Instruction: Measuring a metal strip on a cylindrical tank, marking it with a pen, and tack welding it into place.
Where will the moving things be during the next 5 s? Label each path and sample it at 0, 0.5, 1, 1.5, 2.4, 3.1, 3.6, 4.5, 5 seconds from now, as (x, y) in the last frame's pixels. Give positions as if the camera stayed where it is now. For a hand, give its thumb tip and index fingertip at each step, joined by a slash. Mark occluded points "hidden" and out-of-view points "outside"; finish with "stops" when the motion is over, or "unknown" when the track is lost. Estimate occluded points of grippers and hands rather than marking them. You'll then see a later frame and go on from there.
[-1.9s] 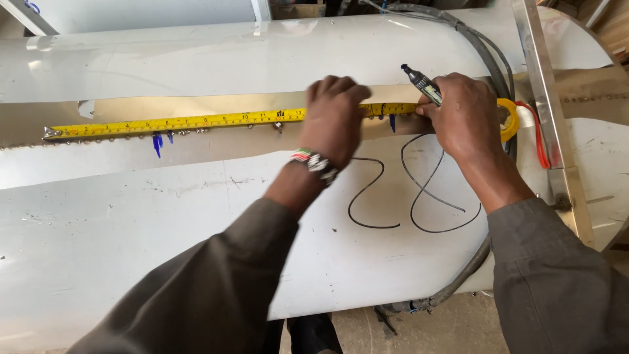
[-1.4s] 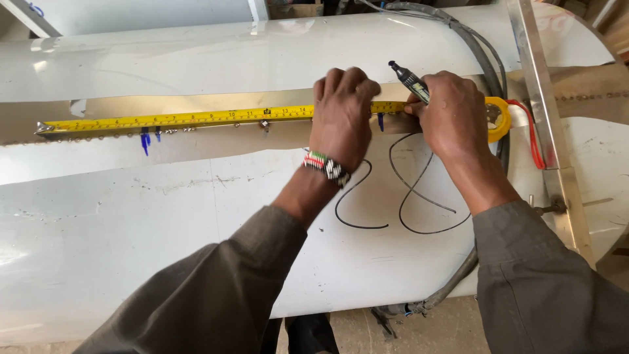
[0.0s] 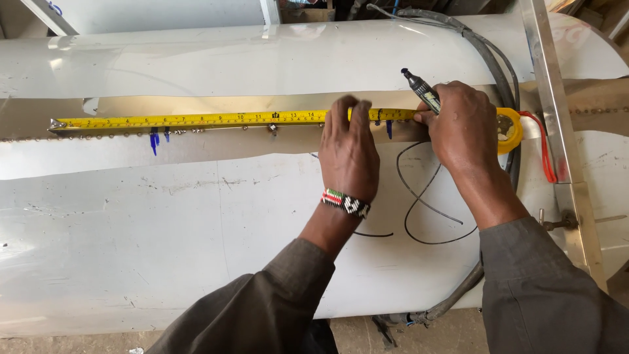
blue marker pen: (423, 89) (422, 88) (485, 90) (491, 123) (478, 110) (470, 107) (466, 113) (465, 112) (428, 120)
left hand: (359, 123)/(369, 113) (371, 116)/(378, 107) (359, 122)/(379, 110) (360, 121)/(379, 110) (371, 118)/(379, 109) stops
right hand: (425, 112)/(427, 105) (425, 112)/(426, 107) (443, 104)/(452, 86) (512, 111)/(498, 91) (435, 106)/(435, 109) (433, 104)/(431, 110) (430, 110)/(428, 112) (430, 109)/(427, 113) (412, 107)/(413, 97)

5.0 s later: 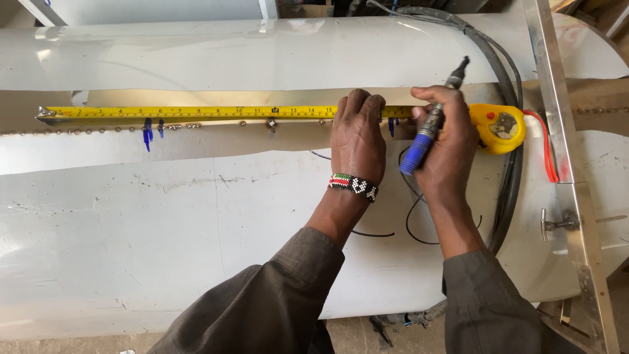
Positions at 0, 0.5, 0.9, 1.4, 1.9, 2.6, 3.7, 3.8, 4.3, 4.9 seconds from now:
yellow tape measure: (275, 111) (274, 114) (274, 114) (266, 118) (261, 118) (265, 118) (231, 116) (229, 117) (210, 121) (210, 125)
blue marker pen: (432, 120) (421, 121) (419, 120) (418, 124) (419, 130) (426, 140) (386, 108) (382, 104) (163, 135) (151, 118)
left hand: (370, 118)/(380, 108) (365, 114)/(372, 98) (174, 99)/(179, 90) (124, 124)/(129, 118) (97, 123)/(105, 122) (95, 123)/(93, 123) (83, 120)/(87, 126) (83, 121)/(87, 128) (83, 123)/(85, 132) (99, 127)/(91, 130)
right hand: (416, 107)/(417, 97) (401, 113)/(408, 105) (397, 116)/(404, 104) (396, 115)/(406, 107) (396, 113)/(407, 107) (409, 112)/(416, 109) unknown

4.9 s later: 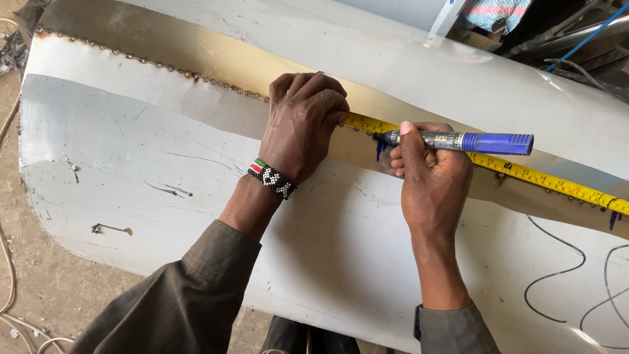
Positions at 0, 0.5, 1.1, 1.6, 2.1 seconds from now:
yellow tape measure: (507, 167) (507, 167) (512, 170) (511, 165) (521, 170)
blue marker pen: (455, 141) (455, 142) (452, 147) (454, 146) (570, 235)
right hand: (407, 126)/(403, 135) (410, 128)/(403, 135) (407, 127)/(402, 131) (408, 131)/(403, 139) (571, 198)/(567, 177)

